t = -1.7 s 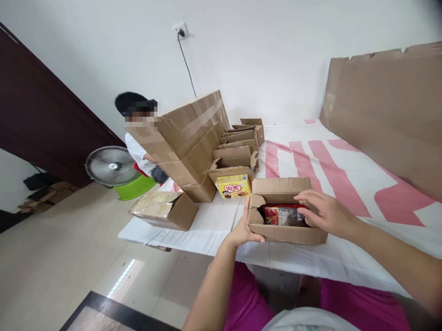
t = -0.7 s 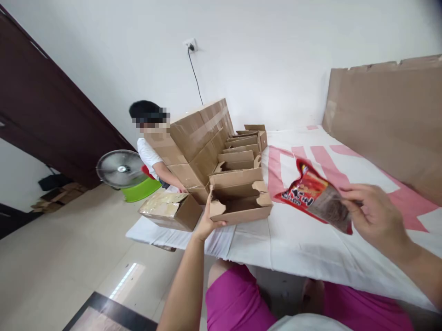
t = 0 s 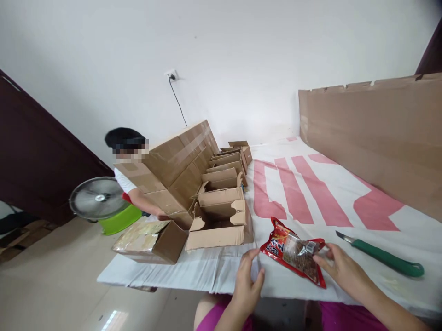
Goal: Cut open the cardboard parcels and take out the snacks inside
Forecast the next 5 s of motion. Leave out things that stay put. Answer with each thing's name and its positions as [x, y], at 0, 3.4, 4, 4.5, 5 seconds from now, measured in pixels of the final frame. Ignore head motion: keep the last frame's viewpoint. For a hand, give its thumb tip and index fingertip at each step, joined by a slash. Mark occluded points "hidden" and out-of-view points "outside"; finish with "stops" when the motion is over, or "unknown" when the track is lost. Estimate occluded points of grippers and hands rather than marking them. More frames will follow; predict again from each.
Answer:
red snack packet: [294, 252] [229, 197] [234, 213] stops
taped cardboard parcel: [150, 241] [150, 241] [150, 241] [183, 246] [222, 253]
left hand: [261, 268]/[258, 250] [228, 201]/[217, 199] [221, 237]/[214, 228] unknown
right hand: [315, 255]/[322, 249] [291, 276]/[288, 274] stops

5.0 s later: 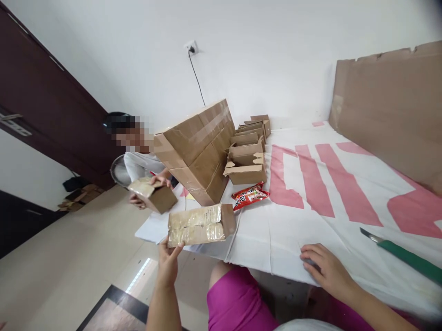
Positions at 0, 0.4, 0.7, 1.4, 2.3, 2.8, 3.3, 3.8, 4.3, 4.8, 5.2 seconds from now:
taped cardboard parcel: [238, 232] [272, 242] [308, 235] [312, 235] [311, 242] [310, 235] [313, 244] [314, 245] [316, 245] [316, 246] [316, 241]
green utility knife: [404, 255] [404, 255] [404, 255] [374, 204] hidden hidden [419, 259] [369, 235] [398, 252] stops
right hand: [305, 262]/[301, 260] [301, 270]/[307, 229] [352, 249]/[344, 227] [379, 213]/[368, 199] [299, 226]/[279, 223] [353, 228]/[329, 229] [387, 223]/[370, 212] [370, 238]/[353, 232] [344, 246]/[332, 215] [339, 205]/[338, 202] [345, 233]/[334, 225]

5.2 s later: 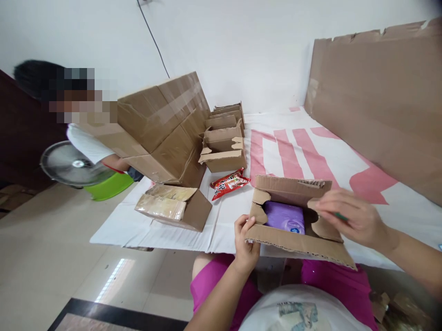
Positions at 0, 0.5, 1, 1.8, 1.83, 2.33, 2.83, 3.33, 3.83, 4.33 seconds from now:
taped cardboard parcel: [295, 222] [304, 217] [300, 217] [293, 216] [293, 216] [293, 216] [294, 223] [299, 233] [300, 228] [300, 228]
small blue and white label: hidden hidden hidden [301, 280] [307, 282] [439, 232] hidden hidden hidden hidden
left hand: [258, 235]/[254, 220] [270, 242]/[244, 209] [257, 225]/[253, 213] [279, 268]/[286, 281] [283, 268]/[292, 282] [254, 240]/[254, 241] [268, 238]/[271, 234] [272, 248]/[272, 239] [274, 248]/[273, 231] [275, 247]/[272, 231]
right hand: [321, 211]/[311, 205] [314, 225]/[300, 215] unknown

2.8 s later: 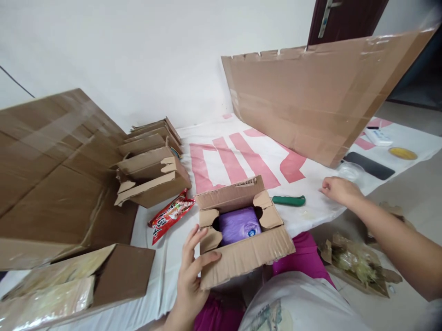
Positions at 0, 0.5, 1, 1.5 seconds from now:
taped cardboard parcel: [240, 230] [249, 236] [250, 229] [250, 230]
left hand: [216, 262]/[218, 256] [223, 270]/[222, 260] [226, 267]/[222, 250] [228, 266]/[219, 251]
right hand: [316, 187]/[319, 189] [253, 233]/[245, 226] [247, 223]/[247, 224] [244, 222]/[243, 228]

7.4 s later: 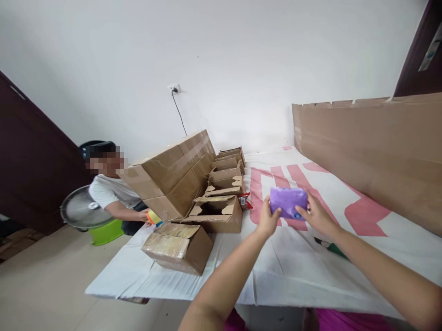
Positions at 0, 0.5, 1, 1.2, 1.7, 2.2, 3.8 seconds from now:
taped cardboard parcel: [178, 247] [178, 247] [178, 247] [178, 247] [178, 247] [175, 251] [290, 274]
purple tissue pack: [289, 203] [274, 235] [223, 245] [223, 246] [222, 237] stops
left hand: [282, 209]/[274, 195] [271, 237]/[259, 222] [220, 258]/[208, 245] [235, 258]/[229, 240] [222, 255]/[215, 242] [185, 269]/[171, 247] [250, 271]/[240, 245]
right hand: [295, 206]/[300, 191] [278, 236]/[284, 217] [266, 274]/[263, 260] [266, 274]/[263, 265] [265, 277]/[264, 272] [265, 277]/[265, 275] unknown

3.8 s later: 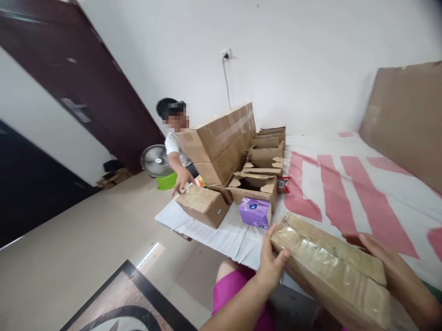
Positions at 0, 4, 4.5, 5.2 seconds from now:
taped cardboard parcel: [330, 274] [335, 259] [336, 259] [330, 259]
green utility knife: hidden [421, 271] [432, 309] [432, 309]
left hand: [284, 253]/[274, 226] [298, 267]/[298, 256] [298, 271]/[297, 259] [298, 273]/[296, 258]

